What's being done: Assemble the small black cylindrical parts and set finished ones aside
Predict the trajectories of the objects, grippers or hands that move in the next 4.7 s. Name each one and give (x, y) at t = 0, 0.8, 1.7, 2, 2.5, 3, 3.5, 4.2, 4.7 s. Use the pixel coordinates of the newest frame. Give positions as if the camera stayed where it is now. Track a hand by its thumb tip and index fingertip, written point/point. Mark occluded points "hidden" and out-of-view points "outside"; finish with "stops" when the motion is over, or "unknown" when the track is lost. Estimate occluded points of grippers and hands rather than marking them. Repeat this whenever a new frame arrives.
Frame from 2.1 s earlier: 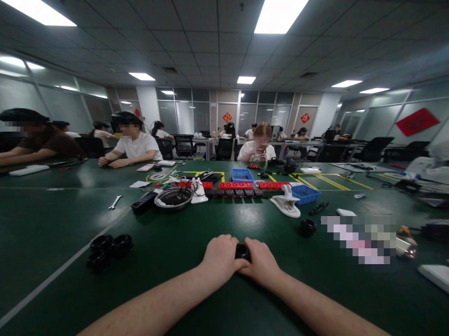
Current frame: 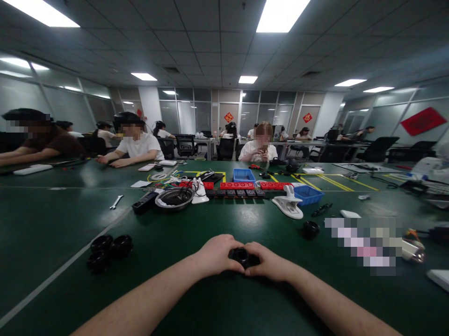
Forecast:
left hand: (245, 274)/(246, 253) (251, 263)/(238, 251) (246, 278)/(248, 254) (248, 277)/(240, 257) (250, 270)/(239, 240) (249, 274)/(252, 250) (252, 277)/(248, 255) (250, 275)/(241, 255) (248, 279)/(251, 256)
right hand: (246, 276)/(239, 259) (237, 269)/(244, 253) (246, 278)/(242, 259) (240, 281)/(247, 261) (242, 282)/(236, 251) (250, 279)/(242, 261) (249, 282)/(242, 260) (241, 280)/(237, 255) (248, 283)/(238, 262)

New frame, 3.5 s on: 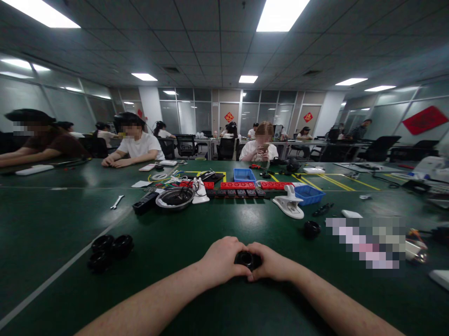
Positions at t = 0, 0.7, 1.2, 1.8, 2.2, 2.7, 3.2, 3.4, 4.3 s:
right hand: (249, 282)/(243, 260) (241, 280)/(238, 255) (249, 283)/(239, 262) (241, 282)/(245, 262) (240, 281)/(238, 253) (248, 280)/(239, 262) (247, 281)/(242, 262) (243, 280)/(247, 261) (249, 283)/(240, 264)

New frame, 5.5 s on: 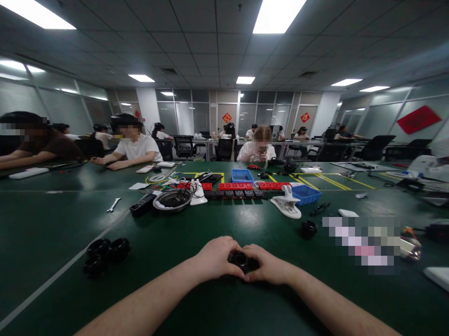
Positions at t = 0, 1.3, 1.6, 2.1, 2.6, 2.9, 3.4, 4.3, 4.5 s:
black cylindrical threaded part: (240, 259) (240, 259) (240, 259) (240, 258) (240, 260) (243, 253) (253, 246) (276, 295) (325, 289)
black ring nut: hidden hidden hidden hidden (240, 270) (235, 262) (234, 249) (254, 248) (254, 248)
left hand: (246, 279)/(242, 258) (246, 280)/(245, 255) (245, 278)/(245, 256) (246, 278)/(246, 256) (236, 283)/(239, 248) (243, 281)/(239, 261) (240, 264)/(234, 248) (265, 331)/(257, 288) (269, 325)/(265, 285)
right hand: (246, 283)/(238, 263) (244, 281)/(239, 258) (248, 281)/(240, 263) (247, 281)/(240, 263) (247, 262)/(243, 231) (243, 262)/(235, 242) (252, 256)/(252, 238) (276, 313)/(272, 295) (322, 294)/(314, 278)

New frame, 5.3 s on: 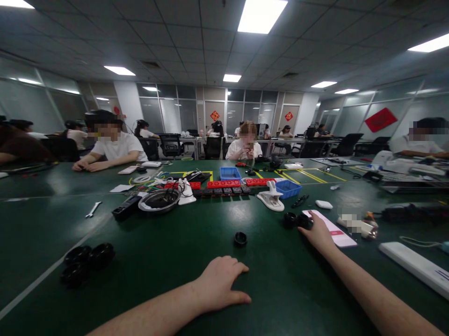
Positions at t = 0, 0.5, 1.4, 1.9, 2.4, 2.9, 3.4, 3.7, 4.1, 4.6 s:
black ring nut: (240, 240) (238, 245) (289, 220) (314, 208) (309, 213) (305, 219) hidden hidden hidden hidden
black cylindrical connector with nut: (78, 256) (78, 256) (78, 256) (78, 256) (78, 256) (78, 256) (78, 256) (78, 256) (79, 255) (84, 250)
left hand: (253, 305)/(251, 271) (249, 305)/(239, 287) (249, 305)/(240, 288) (248, 304)/(239, 287) (248, 304)/(239, 287) (248, 305)/(240, 287) (151, 212)/(150, 205) (56, 239)/(49, 236) (80, 253)/(80, 242) (85, 247)/(87, 245)
right hand: (301, 224)/(307, 212) (232, 257)/(232, 230) unknown

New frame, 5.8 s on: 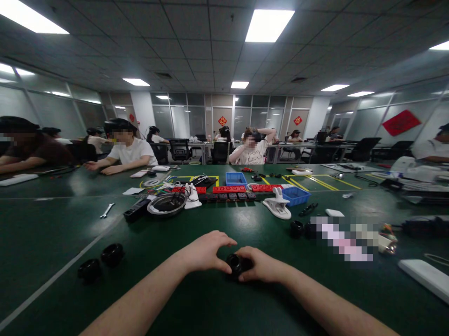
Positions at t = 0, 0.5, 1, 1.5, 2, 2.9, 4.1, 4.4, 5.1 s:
left hand: (231, 276)/(240, 245) (237, 277)/(236, 259) (243, 269)/(228, 258) (234, 274)/(237, 258) (232, 277)/(237, 258) (234, 279)/(240, 258) (235, 276)/(235, 256) (232, 277)/(240, 253) (242, 267)/(232, 253)
right hand: (241, 282)/(232, 263) (239, 285)/(234, 265) (227, 277)/(235, 263) (236, 281)/(227, 261) (235, 283)/(231, 265) (241, 285)/(231, 261) (238, 284)/(229, 256) (240, 282)/(230, 261) (232, 269)/(241, 258)

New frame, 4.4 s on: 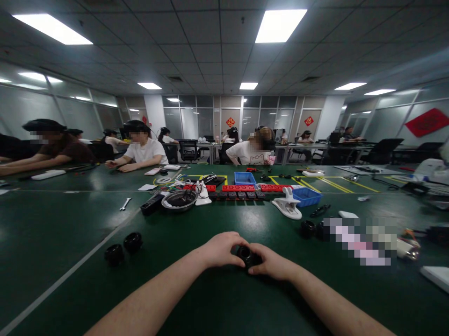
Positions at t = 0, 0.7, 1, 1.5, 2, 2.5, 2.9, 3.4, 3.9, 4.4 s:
black cylindrical connector with nut: (246, 255) (245, 250) (247, 251) (248, 252) (245, 248) stops
left hand: (244, 269)/(252, 247) (253, 260)/(243, 247) (253, 267)/(248, 244) (249, 266)/(250, 247) (252, 258)/(243, 245) (248, 259)/(248, 241) (249, 261)/(250, 241) (249, 257)/(247, 237) (249, 259)/(250, 242) (250, 256)/(245, 241)
right hand: (251, 274)/(241, 255) (243, 263)/(251, 253) (247, 269)/(244, 240) (253, 265)/(247, 255) (246, 259)/(253, 252) (254, 265)/(246, 245) (253, 263)/(248, 251) (247, 261)/(247, 240) (253, 263)/(247, 249) (246, 259)/(251, 248)

